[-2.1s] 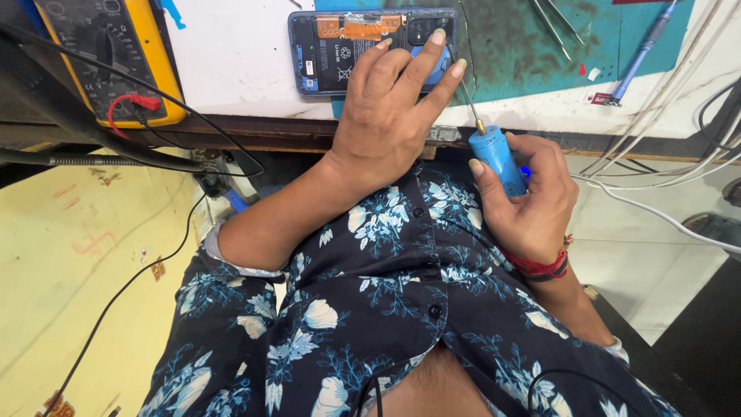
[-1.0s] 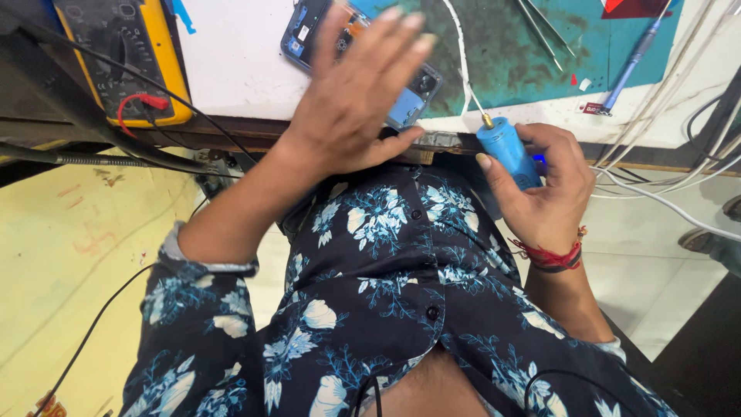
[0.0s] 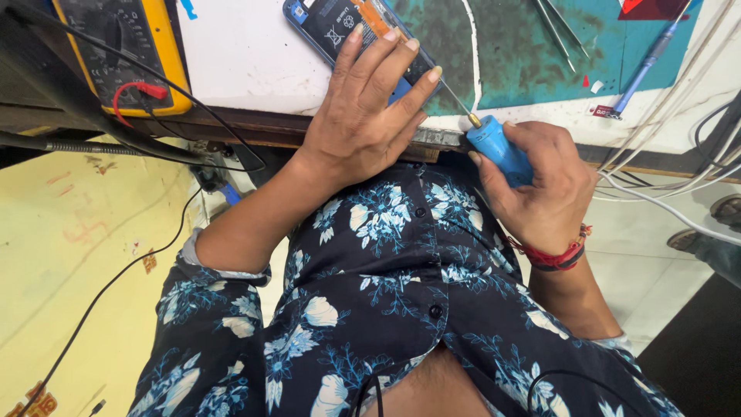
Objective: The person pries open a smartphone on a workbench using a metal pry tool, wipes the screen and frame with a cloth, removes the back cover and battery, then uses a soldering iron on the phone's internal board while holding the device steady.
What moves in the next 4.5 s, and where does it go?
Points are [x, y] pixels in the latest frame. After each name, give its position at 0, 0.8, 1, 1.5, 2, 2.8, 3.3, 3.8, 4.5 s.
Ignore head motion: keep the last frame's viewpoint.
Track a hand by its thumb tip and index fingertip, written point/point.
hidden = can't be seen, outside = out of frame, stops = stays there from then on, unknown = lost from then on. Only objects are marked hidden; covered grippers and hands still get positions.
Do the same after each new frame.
blue rotary tool with metal rod: [499, 148] [507, 148] [507, 149] [508, 148] [510, 154] [515, 154] [436, 122] [426, 112] [433, 127]
left hand: [415, 116]/[428, 75] [416, 114]/[429, 76] [416, 115]/[429, 76] [415, 115]/[428, 77] [413, 116]/[432, 82] [416, 115]/[433, 84] [457, 138]/[453, 69] [453, 122]/[449, 52] [460, 138]/[455, 79]
right hand: [479, 157]/[511, 134] [486, 158]/[516, 135] [488, 159]/[517, 135] [491, 160]/[517, 136] [492, 164]/[521, 141] [494, 161]/[528, 142] [508, 119]/[513, 88] unknown

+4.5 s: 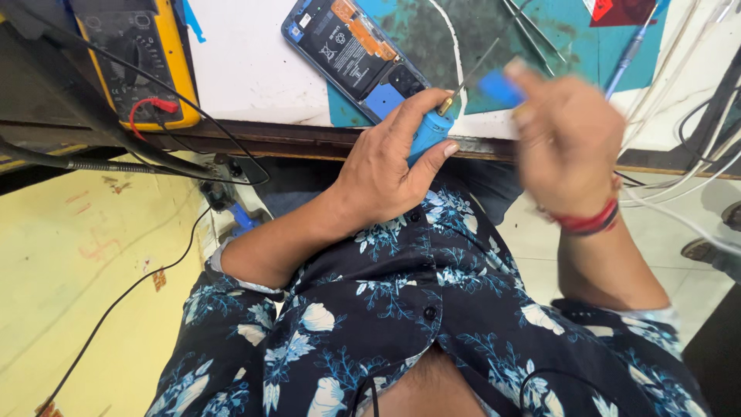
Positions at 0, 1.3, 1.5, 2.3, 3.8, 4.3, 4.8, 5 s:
blue rotary tool with metal rod: [425, 139] [410, 144] [407, 152] [403, 207] [504, 140] [500, 159] stops
small blue plastic block: [500, 88] [526, 69] [531, 60] [550, 24] stops
left hand: [451, 148]/[443, 94] [430, 154]/[425, 108] [429, 160]/[428, 116] [402, 229]/[433, 198] [463, 206]/[463, 121] [402, 129]/[427, 90] stops
right hand: [548, 94]/[540, 79] [581, 54]/[573, 53] [606, 10]/[599, 21] [507, 212]/[519, 206] [489, 159]/[509, 117] [478, 174]/[511, 142] [486, 176]/[512, 145] [487, 176]/[513, 147]

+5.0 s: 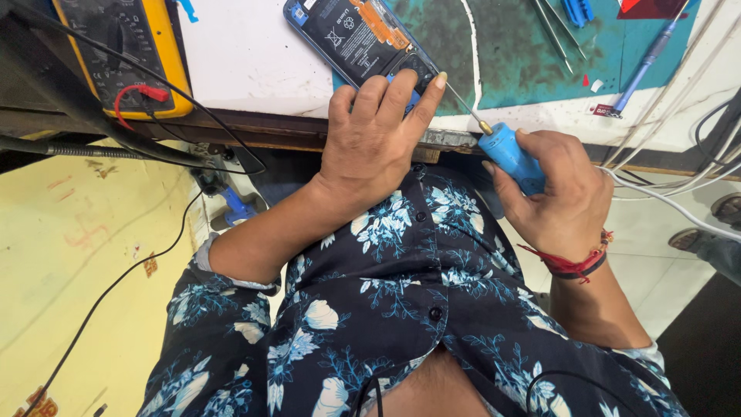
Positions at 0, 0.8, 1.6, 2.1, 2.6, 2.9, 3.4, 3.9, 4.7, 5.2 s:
left hand: [404, 120]/[438, 77] [405, 124]/[438, 78] [404, 123]/[436, 75] [402, 123]/[434, 75] [405, 127]/[433, 77] [402, 134]/[436, 86] stops

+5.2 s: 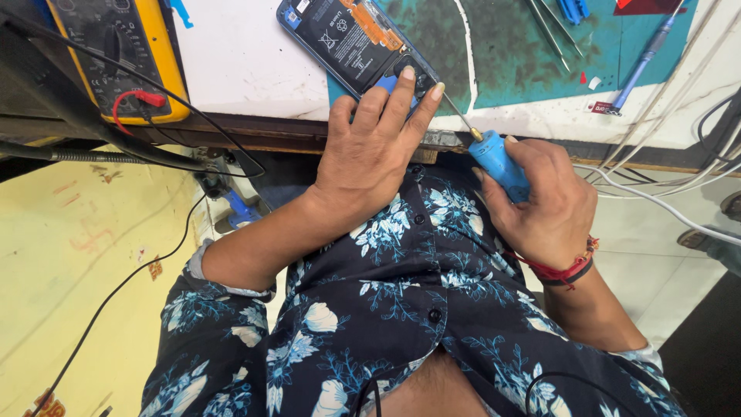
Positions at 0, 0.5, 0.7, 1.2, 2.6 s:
blue rotary tool with metal rod: [499, 163] [497, 155] [491, 151] stops
right hand: [483, 175]/[511, 145] [480, 169]/[508, 136] [475, 163]/[504, 130] stops

